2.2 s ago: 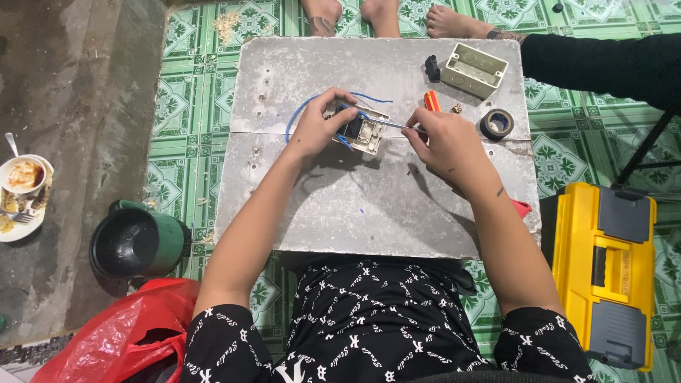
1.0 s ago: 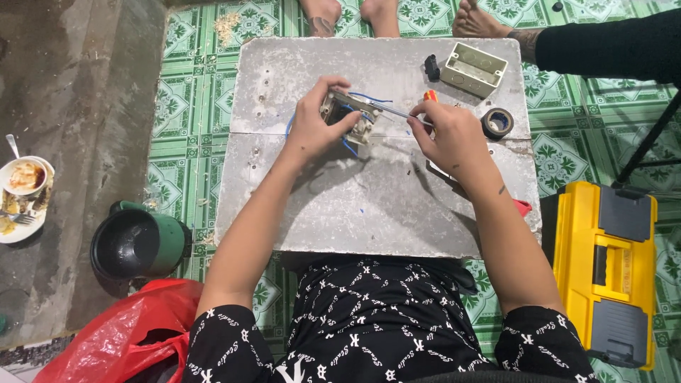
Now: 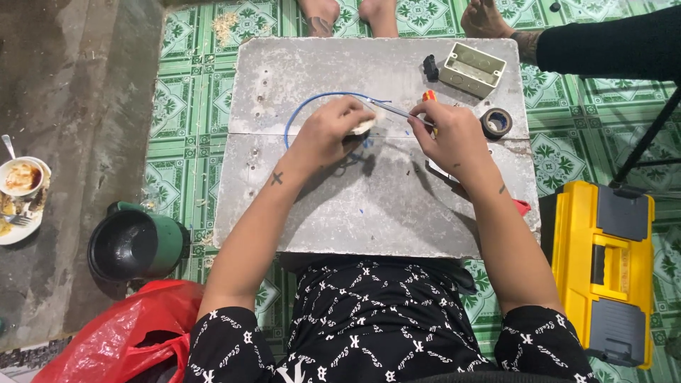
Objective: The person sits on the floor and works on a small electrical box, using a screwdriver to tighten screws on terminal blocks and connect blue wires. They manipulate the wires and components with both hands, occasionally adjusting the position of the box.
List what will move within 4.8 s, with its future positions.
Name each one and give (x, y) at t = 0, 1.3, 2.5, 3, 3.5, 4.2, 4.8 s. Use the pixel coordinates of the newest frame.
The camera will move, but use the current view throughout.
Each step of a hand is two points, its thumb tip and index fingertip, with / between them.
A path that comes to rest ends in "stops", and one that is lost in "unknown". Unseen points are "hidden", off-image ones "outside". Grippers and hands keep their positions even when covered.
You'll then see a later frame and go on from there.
cream outlet faceplate: (362, 126) (364, 128) (374, 125) (378, 138) (373, 128) (385, 127) (390, 109)
black-handled screwdriver: (408, 116) (406, 117) hidden (383, 117) (378, 108) (372, 94) hidden
black socket module with blue wires: (350, 141) (351, 145) (358, 134) (358, 138) (365, 139) (361, 126) (375, 110)
black socket module: hidden (361, 142) (372, 133) (373, 145) (377, 145) hidden hidden
left hand: (364, 134)/(371, 116) (334, 137)/(366, 122) (369, 145)/(370, 104) (370, 155)/(376, 115) (374, 146)/(377, 102) (359, 110)/(363, 80) (363, 132)/(370, 99)
right hand: (416, 122)/(414, 116) (416, 123)/(410, 116) (414, 116)/(403, 113) (420, 113)/(388, 130) (392, 140)/(383, 131) (385, 157)/(377, 96) (383, 141)/(394, 76)

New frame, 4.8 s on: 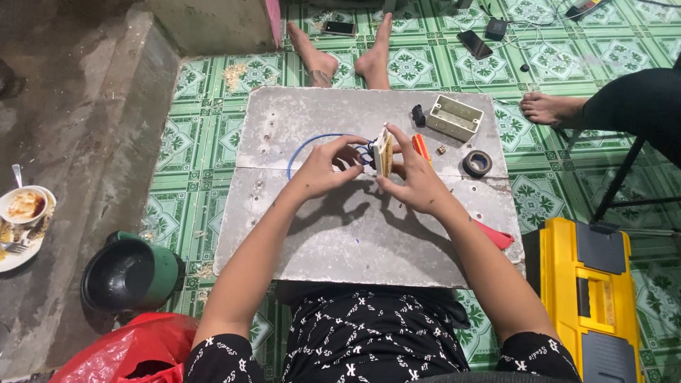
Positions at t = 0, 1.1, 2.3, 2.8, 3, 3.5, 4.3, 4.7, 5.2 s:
cream outlet faceplate: (383, 152) (379, 168) (377, 177) (376, 175) (375, 175) (373, 173) (373, 168) (370, 175) (371, 168)
black socket module with blue wires: (370, 152) (353, 169) (349, 175) (347, 172) (347, 170) (344, 169) stops
left hand: (359, 171)/(366, 143) (347, 184)/(370, 151) (346, 184)/(360, 170) (346, 182)/(361, 165) (346, 178)/(360, 162) (343, 173)/(357, 163) (343, 169)/(352, 159) (344, 167)/(352, 156) (342, 165)/(352, 151)
right hand: (377, 180)/(387, 125) (375, 193)/(373, 139) (381, 201)/(369, 154) (382, 201)/(369, 153) (381, 198)/(369, 151) (380, 198)/(367, 155) (379, 194)/(372, 152) (381, 203)/(375, 169) (378, 197)/(380, 165)

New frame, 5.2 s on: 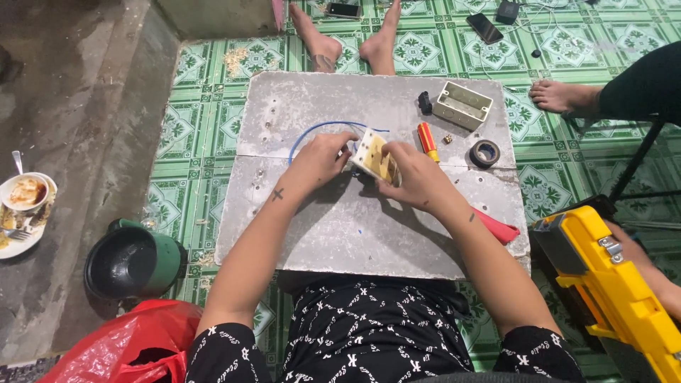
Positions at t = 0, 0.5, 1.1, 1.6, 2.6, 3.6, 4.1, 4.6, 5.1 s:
cream outlet faceplate: (375, 156) (394, 135) (407, 129) (410, 127) (397, 160) (394, 156) (399, 154) stops
black-handled screwdriver: hidden (382, 145) (387, 150) (400, 155) hidden (365, 178) (364, 179) hidden hidden
black socket module with blue wires: (347, 152) (365, 163) (365, 165) (367, 159) (370, 158) (370, 155) (371, 155) (364, 155) (357, 155)
black socket module: (364, 178) (376, 167) (376, 167) (379, 166) (377, 192) stops
left hand: (345, 153)/(355, 138) (356, 154)/(362, 135) (363, 178)/(373, 150) (364, 175)/(372, 144) (371, 177)/(372, 145) (375, 174)/(368, 146) (375, 173)/(369, 147) (376, 167)/(370, 148) (374, 162)/(367, 155)
right hand: (382, 186)/(384, 154) (391, 165)/(405, 136) (427, 133)/(412, 115) (430, 128)/(417, 113) (393, 163)/(386, 155) (383, 168)/(382, 162) (382, 168)/(382, 164) (382, 170)/(380, 162) (379, 175)/(377, 160)

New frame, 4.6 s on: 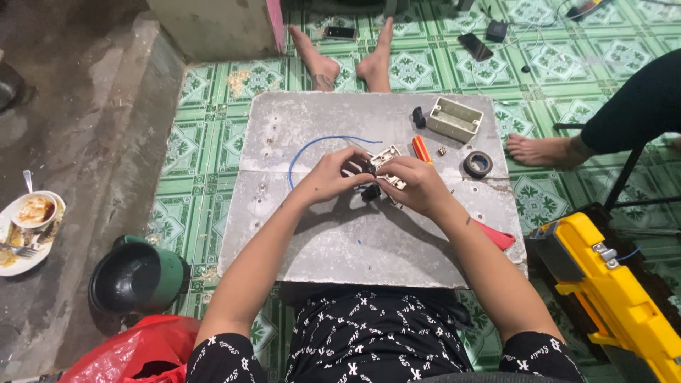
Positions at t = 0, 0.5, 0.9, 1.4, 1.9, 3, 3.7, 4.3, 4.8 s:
cream outlet faceplate: (389, 170) (389, 170) (389, 170) (389, 170) (389, 170) (384, 180) (382, 188) stops
black-handled screwdriver: hidden hidden hidden hidden hidden (370, 149) (386, 161) (393, 158) (393, 161)
black socket module with blue wires: (362, 167) (356, 167) (360, 168) (357, 163) (358, 165) (330, 138) (330, 141) (335, 136) (339, 141)
left hand: (374, 179)/(368, 160) (372, 174)/(366, 167) (373, 172)/(357, 169) (371, 166)/(356, 167) (361, 145)/(369, 141) (320, 116)/(339, 115) (316, 112)/(341, 117) (328, 123)/(343, 115) (334, 130)/(349, 124)
right hand: (380, 181)/(378, 173) (377, 186)/(375, 172) (381, 189)/(379, 185) (376, 195)/(379, 188) (373, 198)/(379, 185) (391, 172)/(386, 156) (400, 169)/(394, 162) (401, 166)/(395, 157) (394, 164)/(389, 158)

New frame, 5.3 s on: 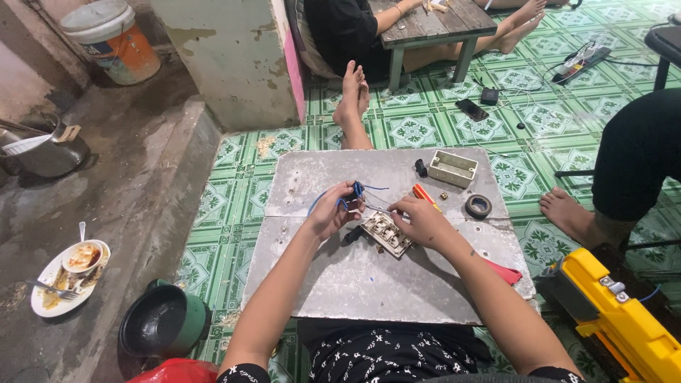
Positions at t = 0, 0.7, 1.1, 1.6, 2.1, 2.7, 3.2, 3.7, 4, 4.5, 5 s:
black socket module with blue wires: (352, 194) (356, 192) (357, 193) (358, 194) (361, 195) (362, 198) stops
short blue wire: (358, 188) (354, 186) (354, 190) (354, 192) (363, 194) (365, 200) stops
left hand: (349, 188)/(360, 186) (351, 188)/(360, 186) (350, 190)/(361, 183) (351, 191)/(363, 182) (354, 192)/(363, 185) (356, 195)/(363, 188) (359, 198)/(363, 191) stops

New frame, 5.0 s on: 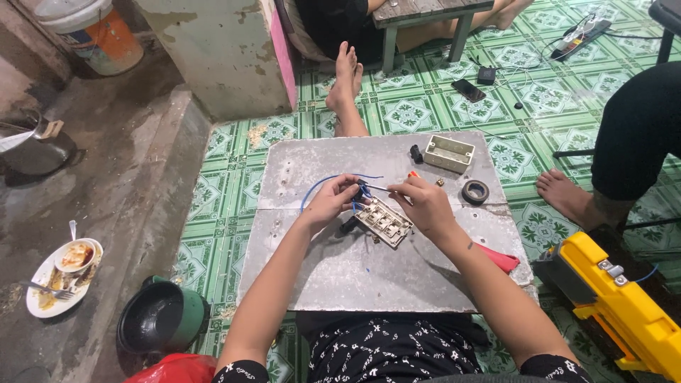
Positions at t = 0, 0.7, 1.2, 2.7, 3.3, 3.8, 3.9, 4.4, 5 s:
black-handled screwdriver: (393, 190) (390, 192) (391, 189) (402, 190) (385, 198) stops
short blue wire: (365, 190) (364, 191) (365, 192) hidden (391, 178) stops
left hand: (357, 186)/(361, 182) (358, 186)/(362, 182) (358, 186)/(362, 182) (369, 196)/(368, 187) (350, 178)/(359, 171) (345, 191)/(359, 171) (346, 192)/(360, 171) (353, 195)/(367, 180) (356, 193)/(360, 174)
right hand: (393, 195)/(390, 189) (390, 195)/(386, 190) (391, 192)/(387, 187) (395, 193)/(393, 181) (385, 203)/(379, 197) (382, 207)/(378, 201) (381, 207)/(377, 201) (382, 208)/(377, 201) (386, 202)/(380, 197)

